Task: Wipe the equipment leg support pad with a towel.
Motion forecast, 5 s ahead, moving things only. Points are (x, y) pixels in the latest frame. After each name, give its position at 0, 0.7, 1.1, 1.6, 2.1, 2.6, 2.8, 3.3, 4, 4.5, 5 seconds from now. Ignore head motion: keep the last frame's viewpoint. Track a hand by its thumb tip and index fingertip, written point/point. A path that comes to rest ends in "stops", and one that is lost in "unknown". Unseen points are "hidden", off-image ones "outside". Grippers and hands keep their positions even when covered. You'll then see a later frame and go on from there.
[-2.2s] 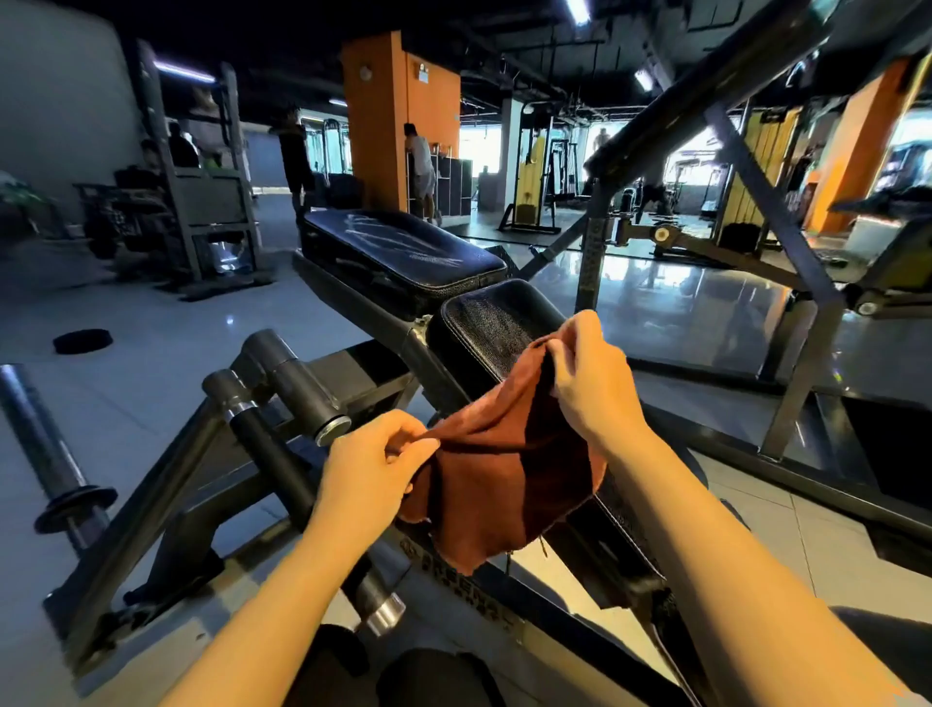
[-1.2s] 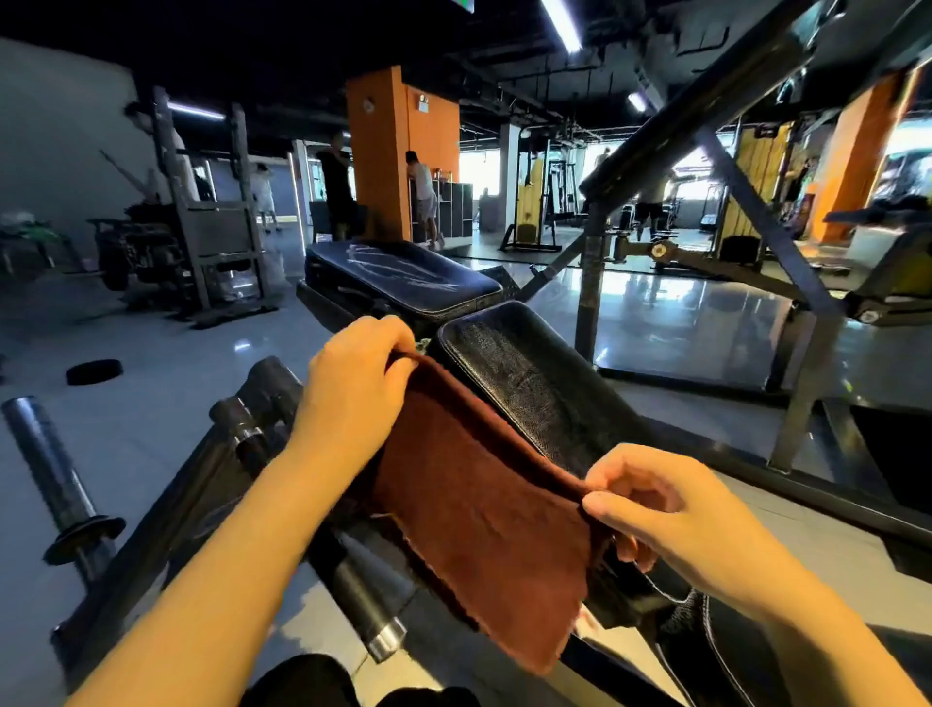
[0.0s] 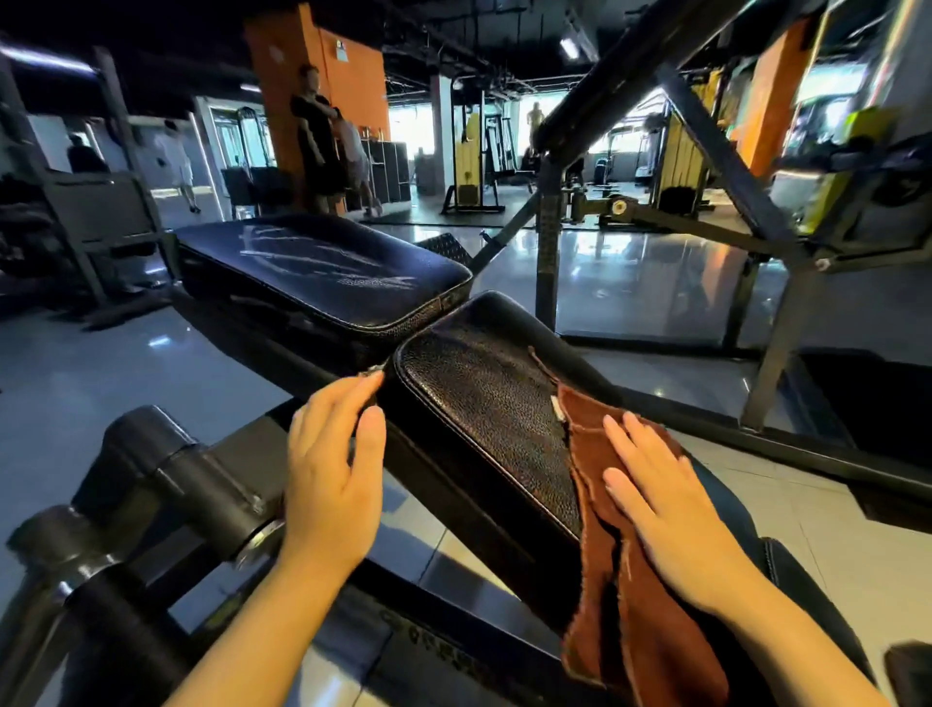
reddish-brown towel: (629, 551) (496, 486) (637, 578) (528, 518) (564, 564) (637, 623) (509, 510) (571, 566) (473, 433) (621, 535) (639, 538)
left hand: (370, 407)/(381, 369) (340, 398)/(372, 362) (371, 422)/(382, 366) (357, 409)/(361, 358) (408, 439)/(392, 371) (382, 421)/(377, 366) (360, 412)/(363, 363) (370, 420)/(361, 362) (376, 430)/(376, 369) (448, 455)/(444, 409) (638, 553)/(568, 492)
right hand: (609, 471)/(597, 416) (439, 434)/(436, 354) (609, 453)/(623, 412) (474, 454)/(483, 374) (505, 466)/(547, 401) (564, 580)/(607, 491) (442, 459)/(499, 383) (513, 540)/(568, 440) (433, 314)/(461, 286) (685, 497)/(666, 477) (686, 533)/(681, 481)

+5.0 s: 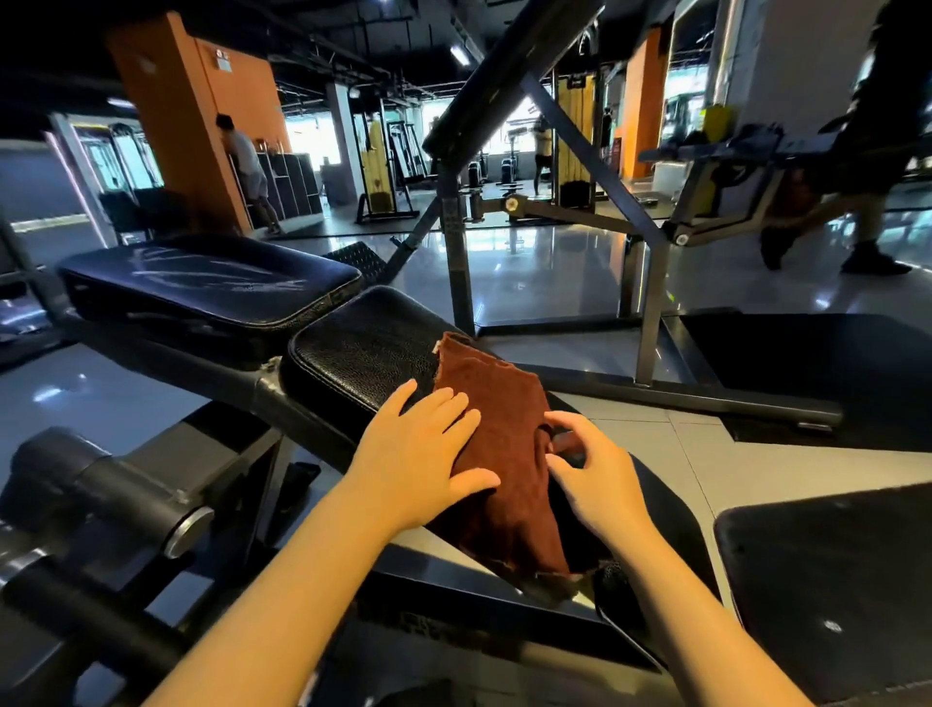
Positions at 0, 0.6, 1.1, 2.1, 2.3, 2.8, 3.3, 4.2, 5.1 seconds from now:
reddish-brown towel: (507, 459) (524, 482) (627, 497) (514, 464) (541, 479) (381, 379) (507, 408) (468, 441) (494, 472)
left hand: (495, 464)/(454, 437) (501, 434)/(486, 411) (563, 504)/(546, 495) (419, 450)/(384, 399) (380, 453)/(345, 407) (333, 440)/(322, 407) (282, 389)/(280, 348) (252, 409)/(243, 362) (314, 445)/(296, 381)
right hand: (543, 451)/(536, 412) (588, 487)/(584, 475) (674, 399)/(669, 390) (465, 475)/(473, 407) (521, 483)/(525, 419) (325, 368)/(343, 315) (471, 372)/(494, 353) (384, 458)/(438, 387) (410, 505)/(457, 416)

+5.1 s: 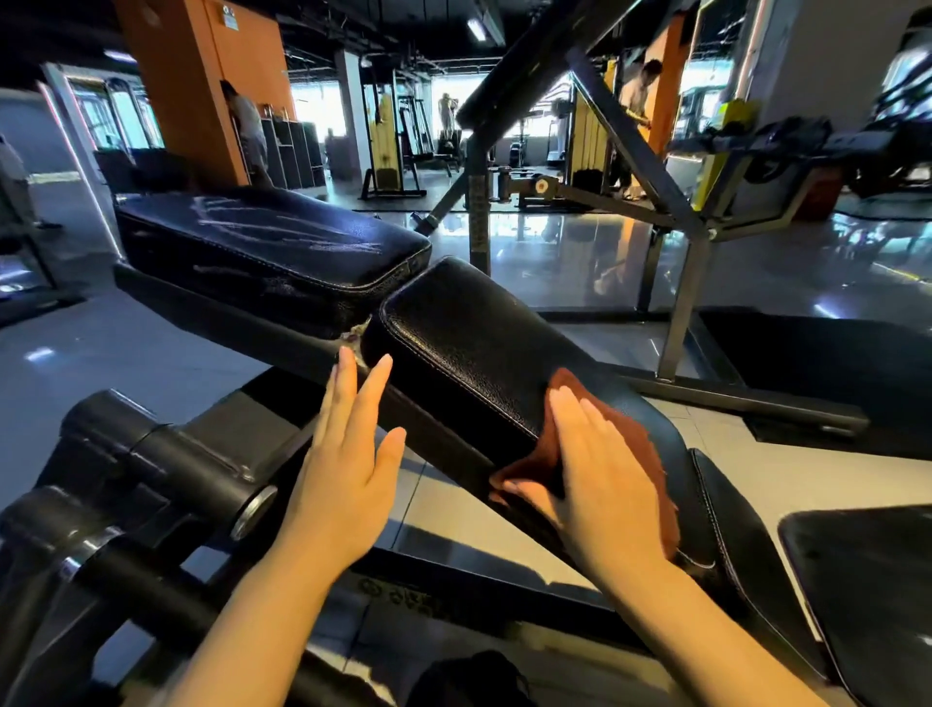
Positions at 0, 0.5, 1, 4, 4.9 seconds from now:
reddish-brown towel: (594, 464) (580, 453) (699, 565) (768, 619) (744, 579)
left hand: (403, 424)/(394, 352) (422, 450)/(394, 363) (462, 479)/(405, 367) (516, 544)/(510, 455) (540, 556)/(526, 466)
right hand: (499, 495)/(549, 401) (493, 485)/(541, 388) (640, 578)/(656, 478) (729, 615)/(745, 552) (702, 562)/(716, 501)

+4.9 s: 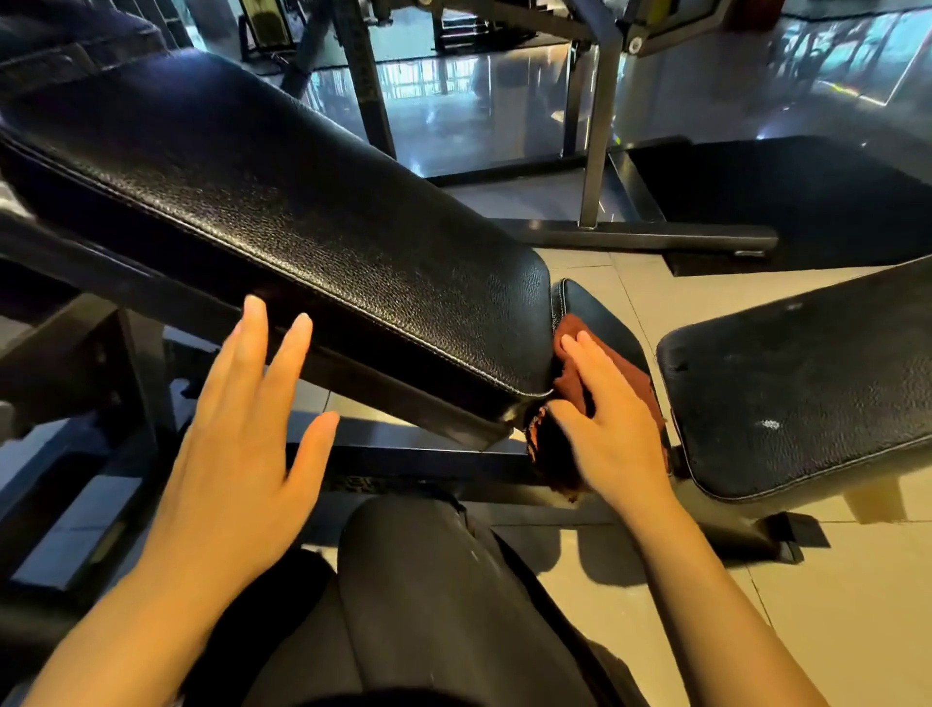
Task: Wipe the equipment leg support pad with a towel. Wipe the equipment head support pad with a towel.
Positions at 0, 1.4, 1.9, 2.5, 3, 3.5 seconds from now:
reddish-brown towel: (594, 401) (658, 473) (265, 486) outside outside outside
left hand: (332, 418)/(300, 317) (325, 411)/(297, 316) (176, 405)/(176, 376) outside outside outside
right hand: (553, 393)/(570, 328) (626, 467)/(621, 416) (194, 524)/(131, 430) outside outside outside

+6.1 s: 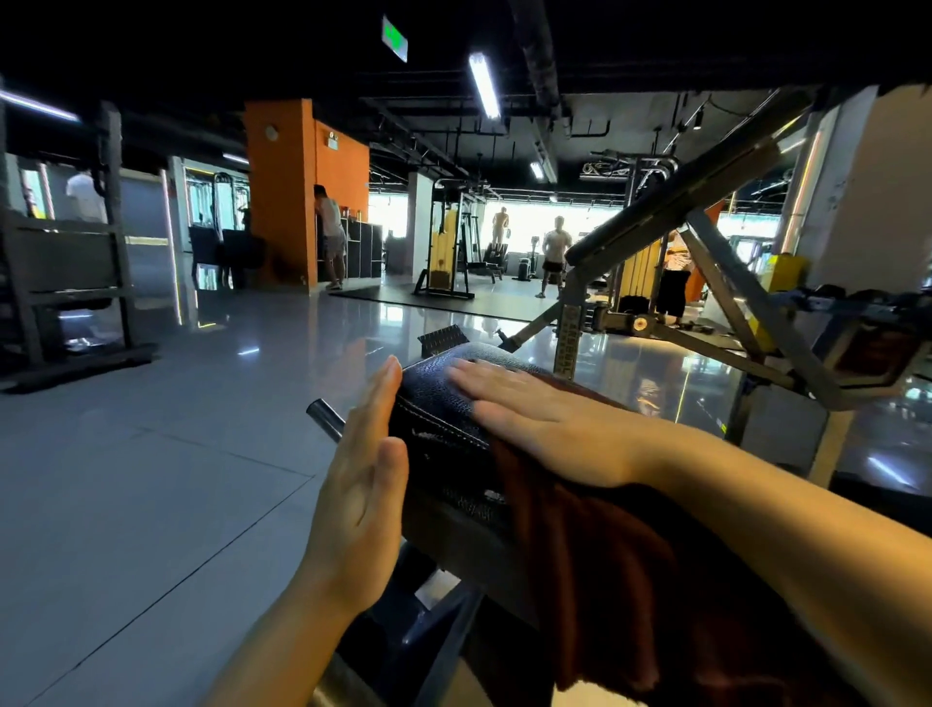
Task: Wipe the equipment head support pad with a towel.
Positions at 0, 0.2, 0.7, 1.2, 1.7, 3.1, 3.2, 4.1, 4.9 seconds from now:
reddish-brown towel: (641, 554) (594, 562) (604, 531) (654, 562) (670, 506) hidden hidden (663, 543) (558, 514)
left hand: (390, 434)/(394, 357) (380, 445)/(377, 375) (421, 356)/(413, 315) (658, 511)/(632, 463) (845, 619)/(818, 597) (410, 380)/(415, 329) (407, 386)/(409, 335) (388, 434)/(390, 338) (349, 411)/(406, 358)
right hand: (459, 399)/(427, 361) (429, 389)/(404, 337) (570, 377)/(568, 406) (643, 396)/(655, 374) (670, 405)/(647, 400) unknown

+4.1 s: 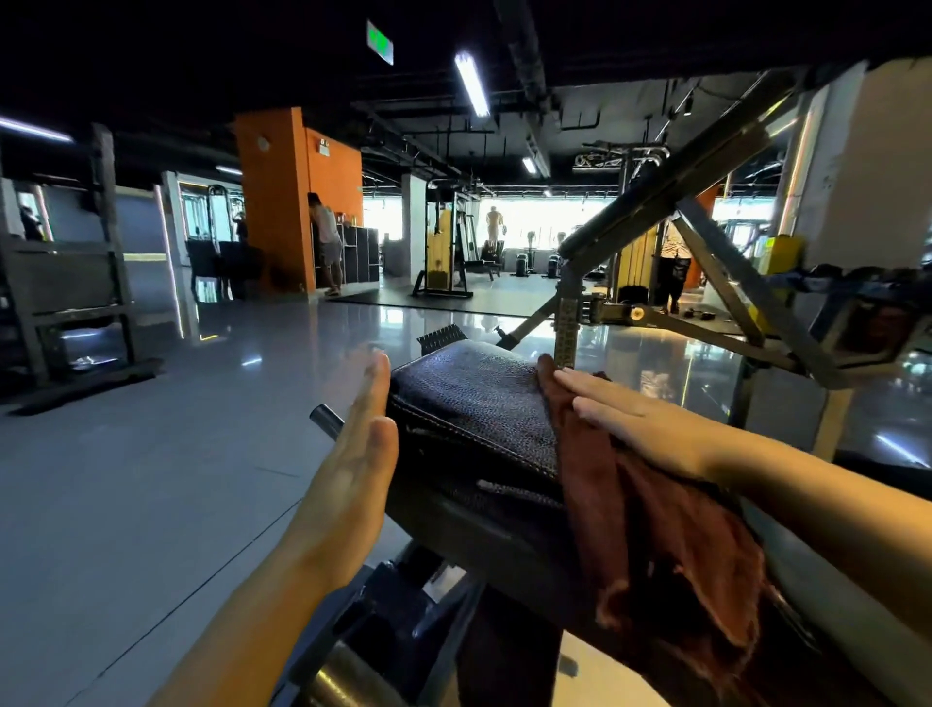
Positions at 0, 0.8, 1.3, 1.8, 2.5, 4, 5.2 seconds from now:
reddish-brown towel: (655, 525) (549, 501) (531, 479) (441, 434) (462, 462) (665, 529) (635, 535)
left hand: (379, 432)/(381, 341) (343, 412)/(398, 360) (338, 397)/(397, 366) (344, 408)/(398, 372) (324, 416)/(391, 362) (354, 443)/(387, 369) (597, 473)/(549, 453)
right hand: (571, 408)/(546, 374) (489, 529)/(507, 388) (464, 477)/(461, 389) (371, 401)/(402, 368) (400, 447)/(419, 365) (591, 596)/(597, 427) (648, 435)/(605, 416)

